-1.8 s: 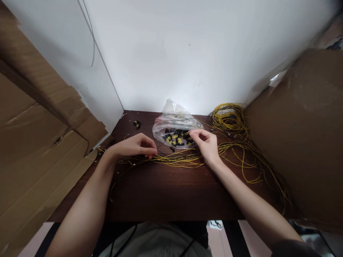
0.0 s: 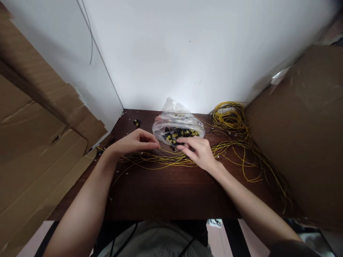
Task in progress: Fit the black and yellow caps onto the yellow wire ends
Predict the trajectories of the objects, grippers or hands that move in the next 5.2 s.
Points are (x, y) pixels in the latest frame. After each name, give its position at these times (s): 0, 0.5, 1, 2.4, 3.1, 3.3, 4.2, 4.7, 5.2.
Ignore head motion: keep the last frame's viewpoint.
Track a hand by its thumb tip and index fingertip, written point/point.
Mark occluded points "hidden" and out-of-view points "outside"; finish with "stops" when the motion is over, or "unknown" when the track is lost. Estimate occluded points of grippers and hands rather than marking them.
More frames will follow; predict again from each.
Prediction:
thin yellow wire: hidden hidden hidden (138, 140) (136, 143) (145, 150) (162, 144) (169, 138) (171, 134)
thin black wire: (169, 149) (184, 138) (185, 136) hidden (140, 143) (136, 142) hidden hidden hidden
left hand: (160, 148)/(160, 150) (153, 145)/(158, 145) (157, 158)/(162, 158) (127, 107)/(129, 116) (118, 107)/(118, 111) (136, 111)/(137, 118) (168, 131)/(172, 131) (165, 144)/(166, 150) (163, 152)/(165, 155)
right hand: (180, 148)/(177, 141) (186, 137)/(184, 139) (187, 136)/(185, 137) (178, 148)/(173, 145) (168, 161)/(161, 159) (169, 159)/(161, 156) (175, 151)/(168, 140) (187, 139)/(181, 129) (195, 135)/(190, 123)

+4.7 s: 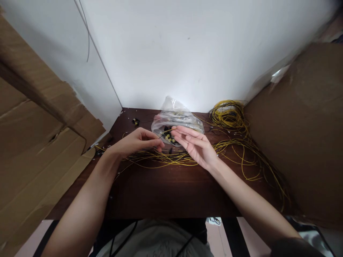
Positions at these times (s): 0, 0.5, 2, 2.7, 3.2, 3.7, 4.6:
thin yellow wire: (168, 137) (170, 132) (168, 150) (167, 152) (186, 134) (197, 130) (166, 150)
left hand: (163, 143)/(165, 149) (162, 151)/(164, 154) (162, 154)/(162, 159) (162, 158)/(161, 163) stops
right hand: (186, 138)/(180, 128) (194, 134)/(189, 122) (171, 150)/(170, 138) (166, 153)/(166, 153) (187, 133)/(188, 134) (228, 114)/(230, 118) (168, 150)/(167, 152)

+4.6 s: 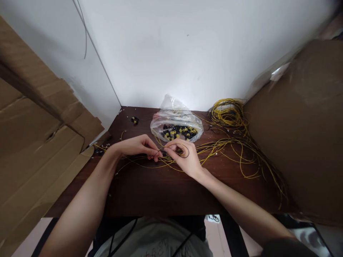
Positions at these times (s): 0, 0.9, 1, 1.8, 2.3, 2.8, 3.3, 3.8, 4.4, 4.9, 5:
thin yellow wire: (165, 148) (162, 150) (162, 150) (184, 128) (184, 128) (187, 131) (194, 137) (200, 131) (195, 134) (185, 132) (185, 134)
left hand: (160, 156)/(160, 161) (160, 158)/(158, 163) (160, 158)/(159, 163) (161, 157)/(158, 162) (161, 157)/(159, 162) (160, 157)/(162, 160) (156, 160)/(163, 158) (149, 157)/(159, 150) (168, 148)/(174, 145) (174, 141)/(175, 148) (175, 141)/(177, 148)
right hand: (167, 149)/(166, 150) (161, 153)/(157, 157) (161, 152)/(159, 157) (187, 128)/(188, 129) (190, 124)/(190, 126) (189, 125)/(192, 129) (205, 118)/(209, 120) (216, 115)/(222, 116) (211, 116)/(215, 119) (201, 120)/(205, 125) (197, 122)/(202, 128)

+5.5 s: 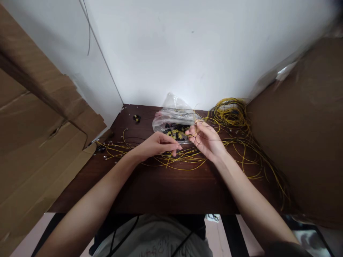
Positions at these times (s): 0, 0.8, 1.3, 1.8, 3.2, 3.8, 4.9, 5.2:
thin yellow wire: (186, 134) (206, 129) (178, 145) (179, 140) (179, 138) (179, 138) stops
left hand: (180, 147)/(182, 151) (167, 128)/(169, 131) (178, 146)/(172, 154) (174, 141)/(173, 145) (172, 135)/(172, 131) (172, 136)/(173, 132) (175, 137)/(175, 136) (176, 137)/(176, 135)
right hand: (196, 123)/(199, 125) (232, 120)/(246, 104) (182, 144)/(173, 137) (180, 141)/(178, 143) (182, 138)/(179, 140) (181, 139)/(179, 142) (178, 141)/(177, 142) (177, 141)/(178, 142)

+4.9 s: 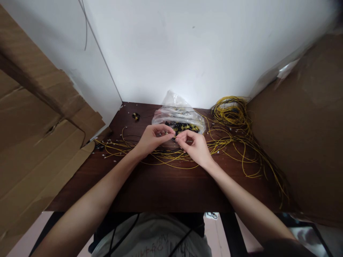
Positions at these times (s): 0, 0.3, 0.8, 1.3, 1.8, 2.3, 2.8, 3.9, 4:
left hand: (174, 136)/(174, 135) (175, 135)/(175, 133) (176, 135)/(176, 135) (177, 135)/(177, 134) (176, 134)/(176, 137) (176, 134)/(175, 142) stops

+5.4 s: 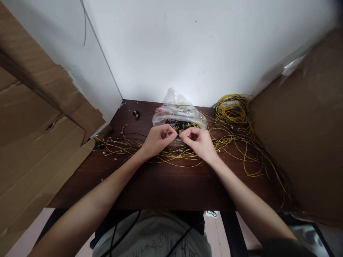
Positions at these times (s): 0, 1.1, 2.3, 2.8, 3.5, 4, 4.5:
left hand: (176, 134)/(175, 138) (170, 134)/(172, 131) (175, 138)/(178, 132) (177, 135)/(175, 125) (176, 138)/(180, 134) (181, 141)/(182, 135) (178, 134)/(179, 132)

